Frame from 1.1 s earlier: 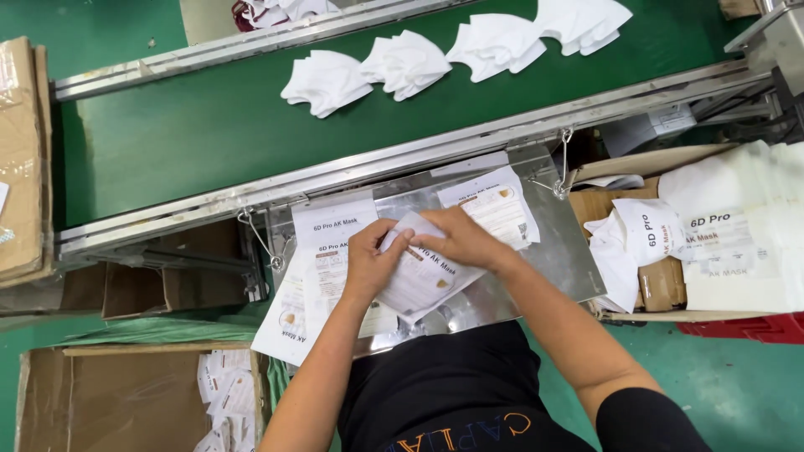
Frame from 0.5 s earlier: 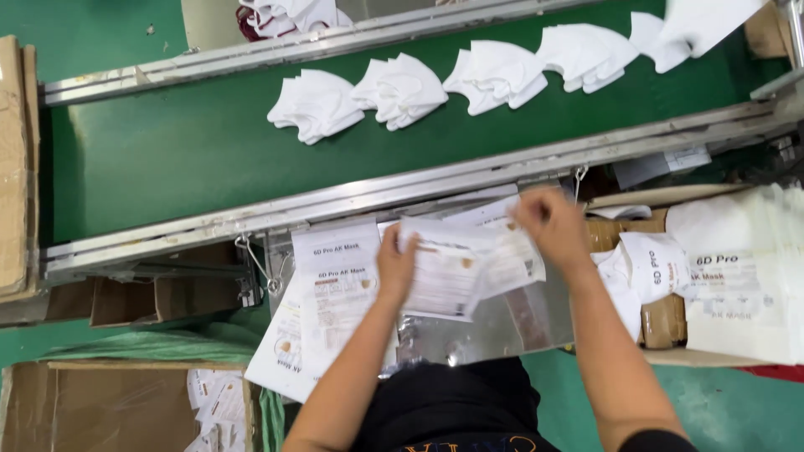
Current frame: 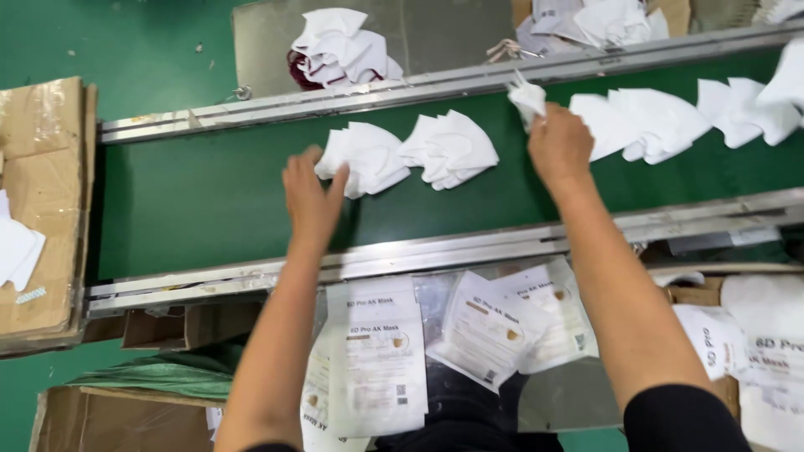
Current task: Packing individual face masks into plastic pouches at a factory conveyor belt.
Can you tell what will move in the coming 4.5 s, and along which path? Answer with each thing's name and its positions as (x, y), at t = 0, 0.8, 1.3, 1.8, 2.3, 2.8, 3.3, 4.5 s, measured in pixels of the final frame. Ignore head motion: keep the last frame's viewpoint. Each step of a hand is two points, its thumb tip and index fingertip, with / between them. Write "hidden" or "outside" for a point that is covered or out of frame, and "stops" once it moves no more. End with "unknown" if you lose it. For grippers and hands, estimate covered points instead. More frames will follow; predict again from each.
bunch of white folded masks: (364, 158) (423, 162) (438, 159) (459, 170) (447, 198) (479, 151) (445, 186) (530, 316)
small stack of white folded masks: (653, 123) (653, 123) (602, 108) hidden hidden hidden hidden hidden
flat empty printed mask pouch: (381, 364) (381, 364) (381, 364) (381, 364) (381, 364) (381, 364) (381, 364) (389, 388)
left hand: (346, 169)/(319, 152) (411, 169)/(401, 154) (422, 162)/(406, 150) (444, 178)/(433, 135) (445, 200)/(419, 156) (371, 158)/(358, 146) (445, 209)/(448, 147) (392, 346)/(394, 343)
right hand: (530, 125)/(535, 123) (513, 139)/(535, 110) (578, 131)/(599, 114) (475, 202)/(522, 102) (442, 180)/(447, 155) (478, 151)/(487, 146) (437, 222)/(448, 158) (529, 279)/(547, 250)

